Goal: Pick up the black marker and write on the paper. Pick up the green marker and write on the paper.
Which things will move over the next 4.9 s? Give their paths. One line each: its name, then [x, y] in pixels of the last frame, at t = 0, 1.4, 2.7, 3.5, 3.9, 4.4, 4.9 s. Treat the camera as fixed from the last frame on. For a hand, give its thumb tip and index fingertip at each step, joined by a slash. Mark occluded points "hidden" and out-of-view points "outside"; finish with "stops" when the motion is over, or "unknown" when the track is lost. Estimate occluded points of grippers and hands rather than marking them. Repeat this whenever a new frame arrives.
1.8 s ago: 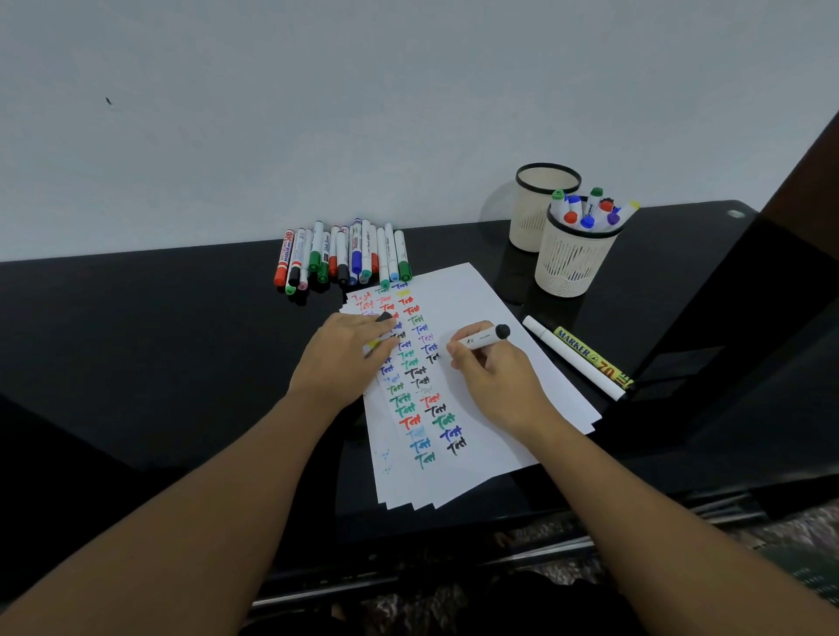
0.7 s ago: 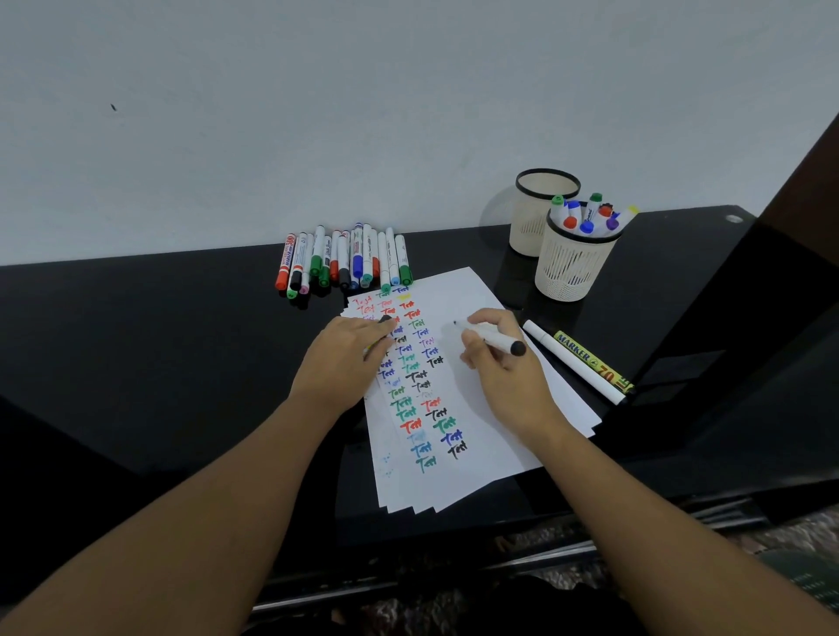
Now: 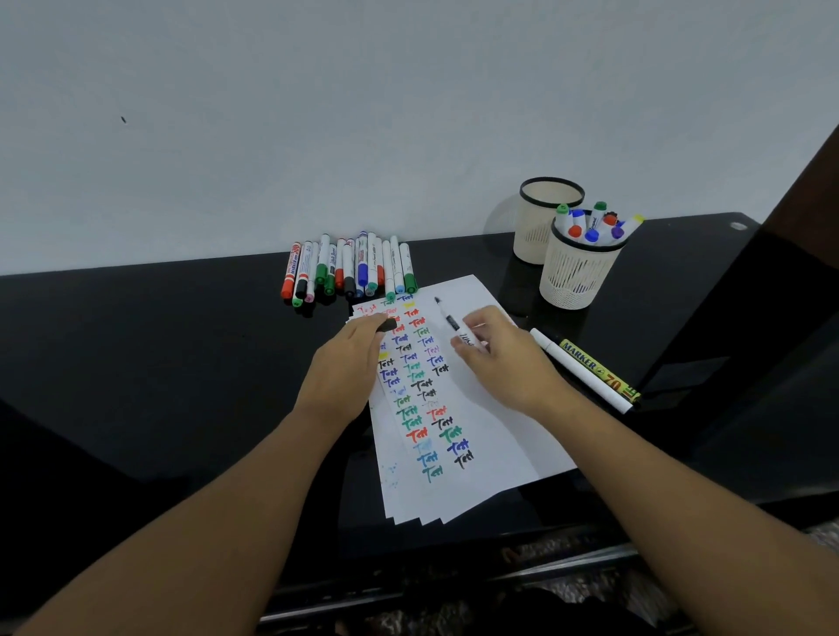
black marker with white barrel: [458, 327] [429, 336] [484, 283] [614, 196] [594, 212] hidden hidden
left hand: [376, 333]/[379, 315] [397, 339]/[392, 294] [406, 357]/[387, 335] [406, 357]/[387, 334] [408, 357]/[387, 333] [409, 358]/[387, 332] [403, 353]/[383, 330]
right hand: [457, 338]/[462, 319] [421, 335]/[406, 303] [480, 288]/[491, 266] [597, 200]/[607, 219] [589, 209]/[603, 203] [587, 203]/[592, 196] [445, 302]/[441, 283]

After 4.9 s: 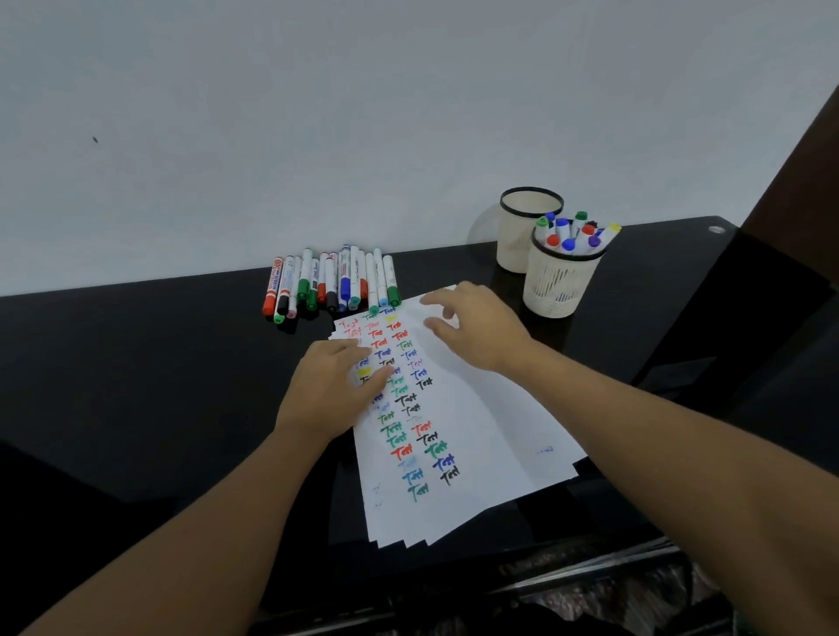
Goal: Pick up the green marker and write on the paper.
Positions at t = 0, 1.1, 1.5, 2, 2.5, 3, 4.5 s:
green marker with white barrel: [391, 279] [408, 299] [395, 311] [401, 340] [411, 352] [451, 345] [468, 376]
left hand: [386, 369]/[366, 345] [386, 368]/[365, 348] [386, 367]/[366, 344] [379, 360]/[372, 328] [379, 363]/[378, 343] [374, 368]/[365, 348] [390, 376]/[386, 351]
right hand: [427, 316]/[422, 296] [414, 324]/[392, 301] [404, 323]/[386, 297] [393, 339]/[382, 324] [392, 361]/[399, 348] [441, 330]/[416, 339] [438, 378]/[442, 380]

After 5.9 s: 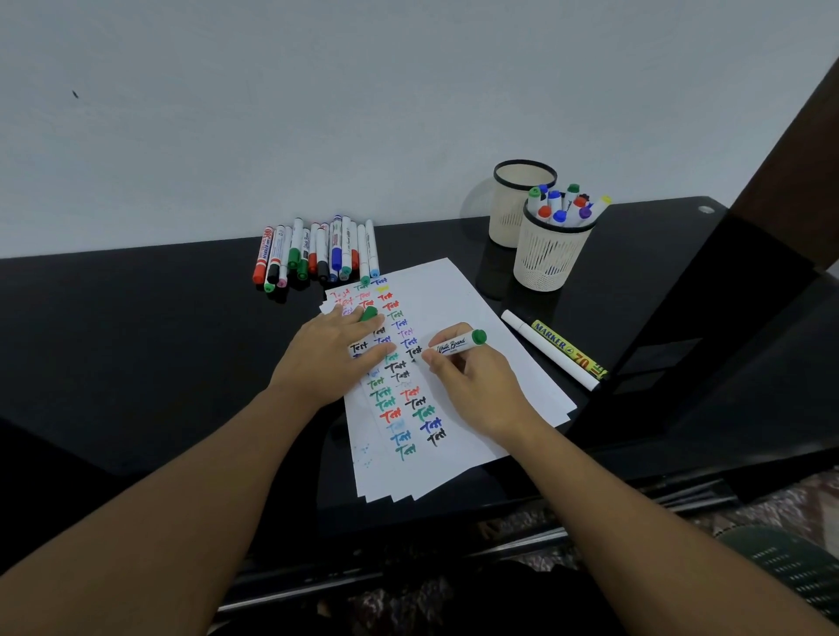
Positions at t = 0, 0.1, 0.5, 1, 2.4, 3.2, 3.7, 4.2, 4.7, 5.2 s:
green marker with white barrel: [455, 345] [458, 342] [462, 342] [464, 341] [451, 341] [416, 319] [395, 326] [407, 315] [430, 315] [442, 297]
left hand: [388, 345]/[379, 310] [389, 345]/[378, 310] [388, 344]/[378, 310] [388, 344]/[378, 310] [372, 333]/[366, 322] [362, 332]/[359, 308] [370, 334]/[367, 319] [381, 344]/[351, 283] [381, 343]/[364, 321] [390, 346]/[369, 309]
right hand: [429, 347]/[431, 351] [432, 345]/[434, 347] [433, 346]/[435, 355] [439, 343]/[440, 355] [449, 370]/[438, 305] [423, 322]/[410, 309] [397, 322]/[389, 306] [400, 310]/[383, 277] [410, 316]/[400, 284] [449, 304]/[417, 292]

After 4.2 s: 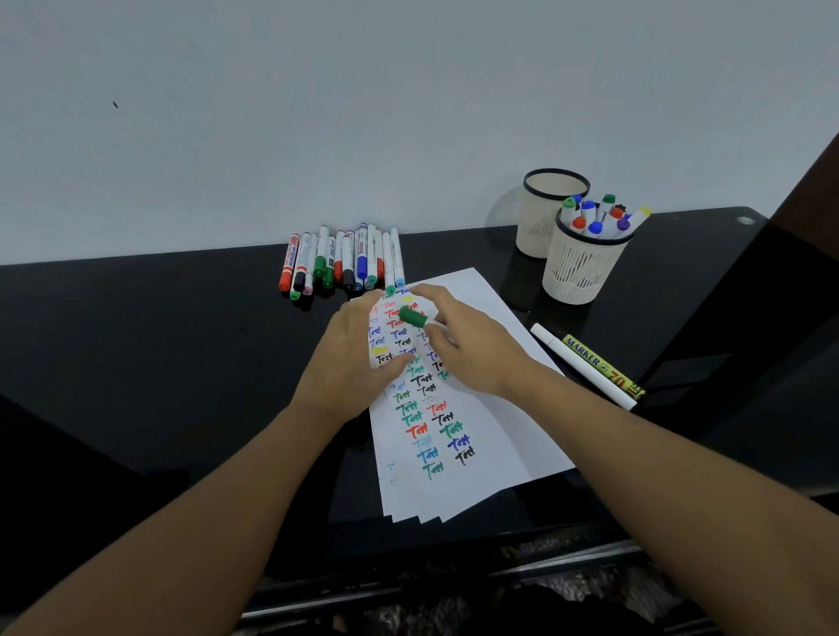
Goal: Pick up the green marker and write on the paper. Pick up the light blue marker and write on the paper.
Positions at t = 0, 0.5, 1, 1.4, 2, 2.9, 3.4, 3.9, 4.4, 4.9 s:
green marker with white barrel: [434, 327] [458, 327] [471, 308] [528, 246] [632, 167] [573, 198] stops
light blue marker with white barrel: [397, 257] [397, 257] [397, 257] [397, 257] [397, 257] [397, 257] [397, 257] [397, 257] [410, 267] [436, 266]
left hand: [407, 355]/[378, 293] [407, 355]/[389, 332] [417, 358]/[395, 319] [417, 358]/[395, 321] [416, 361]/[394, 323] [419, 358]/[390, 321] [402, 349]/[385, 326] [408, 350]/[383, 325] [425, 360]/[399, 315] [425, 360]/[399, 315]
right hand: [428, 322]/[411, 288] [438, 328]/[428, 295] [478, 316]/[445, 303] [511, 245]/[510, 272] [616, 168]/[634, 171] [594, 185]/[612, 175] [440, 313]/[434, 297] [414, 307]/[399, 270] [405, 294]/[408, 279] [439, 265]/[444, 261]

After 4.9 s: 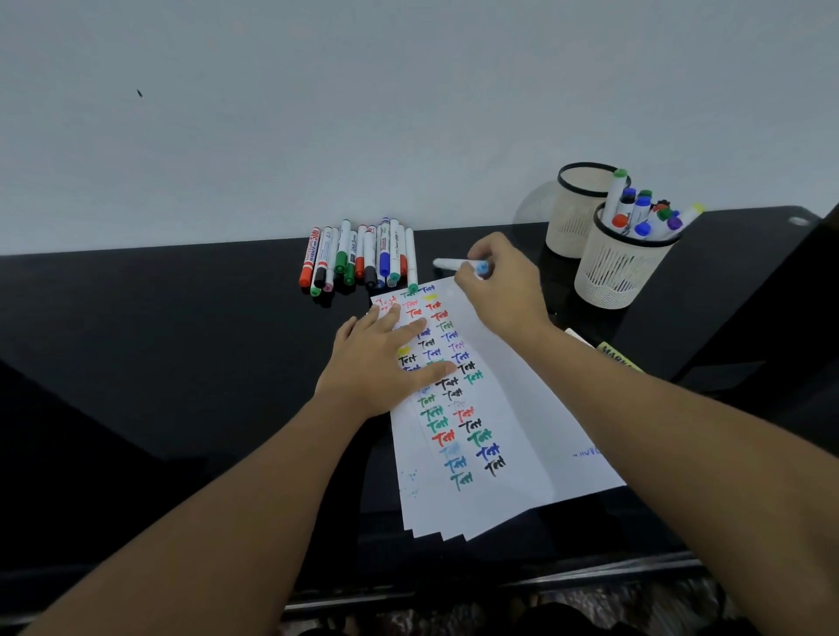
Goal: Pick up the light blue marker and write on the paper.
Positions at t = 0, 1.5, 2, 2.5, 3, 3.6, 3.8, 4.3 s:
light blue marker with white barrel: [463, 265] [499, 332] [507, 335] [543, 372] [545, 376] [541, 371] [537, 373] [551, 372]
left hand: [450, 365]/[423, 315] [390, 376]/[389, 342] [421, 391]/[415, 338] [420, 388]/[400, 334] stops
right hand: [467, 264]/[472, 259] [500, 347]/[468, 348] [497, 335]/[503, 337] [492, 364]/[493, 365] [499, 376]/[501, 371] [498, 377]/[496, 379] [495, 380]/[494, 381] [506, 376]/[503, 387]

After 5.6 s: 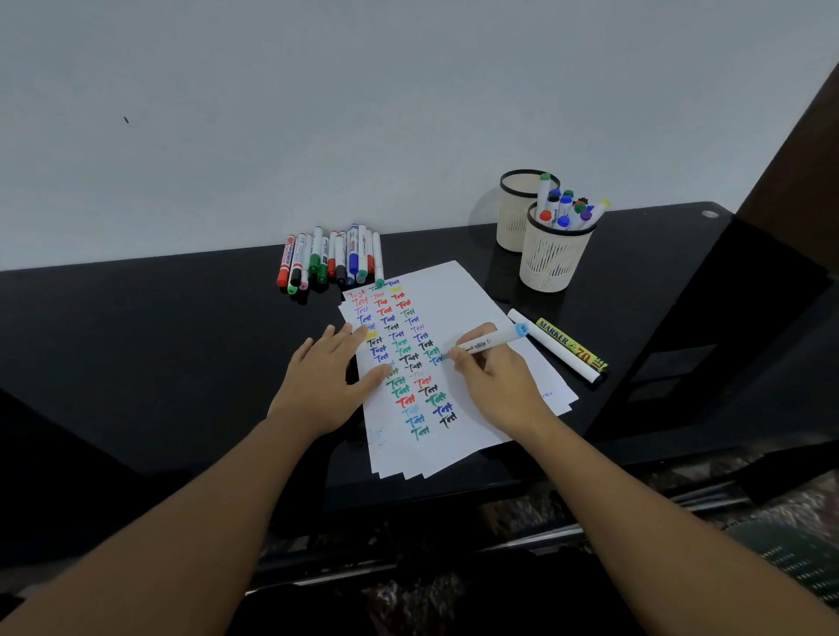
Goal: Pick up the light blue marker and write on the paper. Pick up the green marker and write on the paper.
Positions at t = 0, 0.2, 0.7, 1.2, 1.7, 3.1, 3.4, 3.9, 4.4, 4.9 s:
light blue marker with white barrel: [488, 341] [497, 342] [462, 340] [423, 344] [399, 349] [432, 306] [491, 234] [568, 159] [555, 187] [551, 193]
left hand: [384, 363]/[364, 323] [358, 355]/[354, 322] [354, 354]/[359, 342] [356, 353]/[359, 338] [365, 359]/[364, 327] [381, 368]/[366, 338] [393, 358]/[370, 347] stops
right hand: [457, 345]/[457, 349] [467, 336]/[465, 331] [463, 320]/[449, 302] [422, 345]/[412, 332] [392, 354]/[377, 320] [448, 312]/[439, 282] [475, 246]/[484, 272] [549, 166]/[565, 166] [544, 186]/[557, 205] [530, 181]/[554, 157]

